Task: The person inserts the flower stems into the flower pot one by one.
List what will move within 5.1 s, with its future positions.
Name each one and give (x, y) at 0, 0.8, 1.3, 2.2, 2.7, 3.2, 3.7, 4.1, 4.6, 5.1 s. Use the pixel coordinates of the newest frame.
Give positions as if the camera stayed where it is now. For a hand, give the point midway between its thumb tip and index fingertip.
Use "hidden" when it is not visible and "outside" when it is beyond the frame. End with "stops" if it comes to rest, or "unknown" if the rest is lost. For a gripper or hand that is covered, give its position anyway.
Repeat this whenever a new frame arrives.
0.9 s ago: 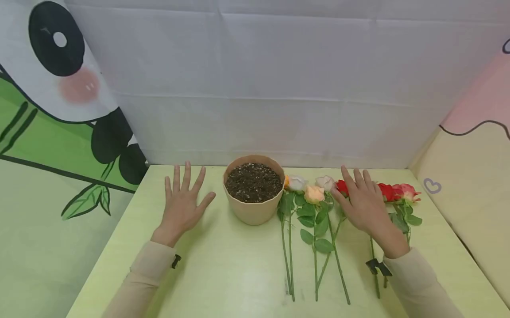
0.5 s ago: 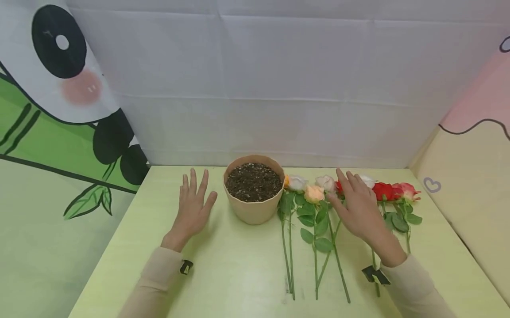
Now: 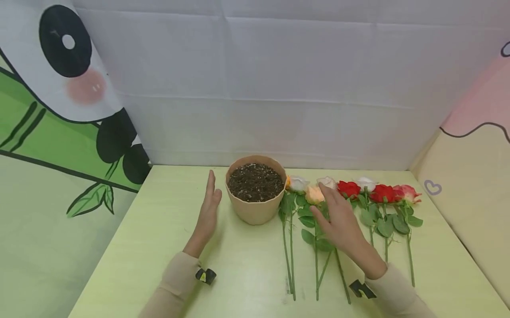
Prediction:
orange rose: (283, 225) (283, 225) (283, 225) (283, 225) (282, 225) (291, 217) (295, 194) (304, 154) (286, 113) (265, 106)
left hand: (208, 179) (224, 186) stops
right hand: (308, 194) (277, 232) (277, 246) (278, 243) (273, 244) (279, 236) (285, 219) (289, 193) (270, 163) (251, 150)

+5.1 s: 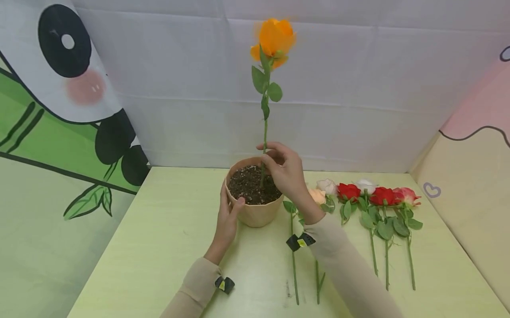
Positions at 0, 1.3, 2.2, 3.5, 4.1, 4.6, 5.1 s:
orange rose: (265, 108) (240, 124) stops
right hand: (251, 152) (232, 162) (234, 174) (233, 176) (231, 171) stops

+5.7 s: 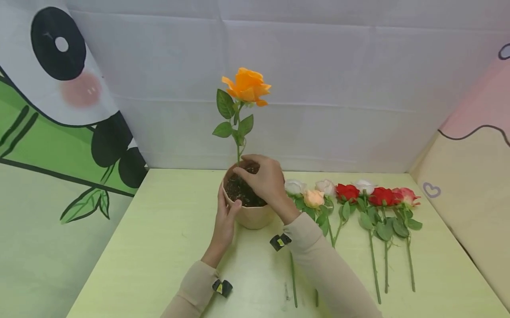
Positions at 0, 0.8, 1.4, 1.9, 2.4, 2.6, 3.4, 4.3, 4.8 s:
white rose: (290, 234) (290, 234) (290, 234) (290, 234) (290, 234) (290, 234) (292, 237) (296, 226) (308, 198)
right hand: (231, 163) (277, 167) (298, 202) (286, 224) (281, 240) (281, 242) (288, 241) (292, 242) (299, 218)

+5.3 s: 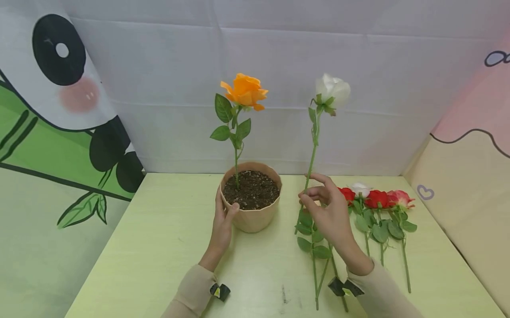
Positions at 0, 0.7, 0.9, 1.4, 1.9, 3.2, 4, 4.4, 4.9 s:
white rose: (313, 155) (299, 115) (286, 109) (272, 108) (262, 113) (258, 128) (260, 134) stops
right hand: (295, 187) (276, 162) (266, 159) (250, 154) (245, 157) (243, 171) (243, 177) stops

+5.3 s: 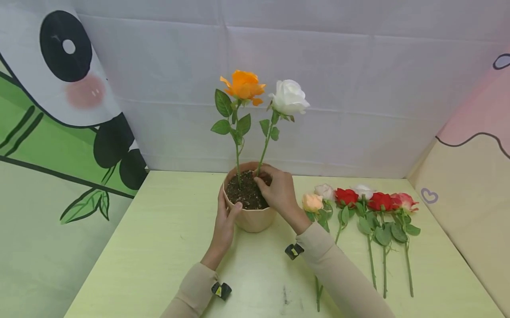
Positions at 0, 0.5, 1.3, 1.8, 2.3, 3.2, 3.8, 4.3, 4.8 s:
right hand: (247, 177) (248, 174) (245, 179) (245, 179) (245, 180) (248, 177) (263, 175) (300, 193) (323, 207)

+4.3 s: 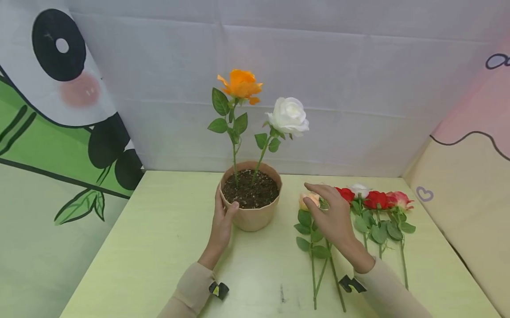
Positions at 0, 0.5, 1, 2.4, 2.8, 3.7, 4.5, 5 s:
red rose: (346, 203) (346, 203) (346, 203) (336, 233) (346, 224) (345, 159) (312, 129) (286, 135)
right hand: (297, 191) (320, 205) (331, 219) (330, 230) (338, 224) (321, 181) (285, 158) (267, 162)

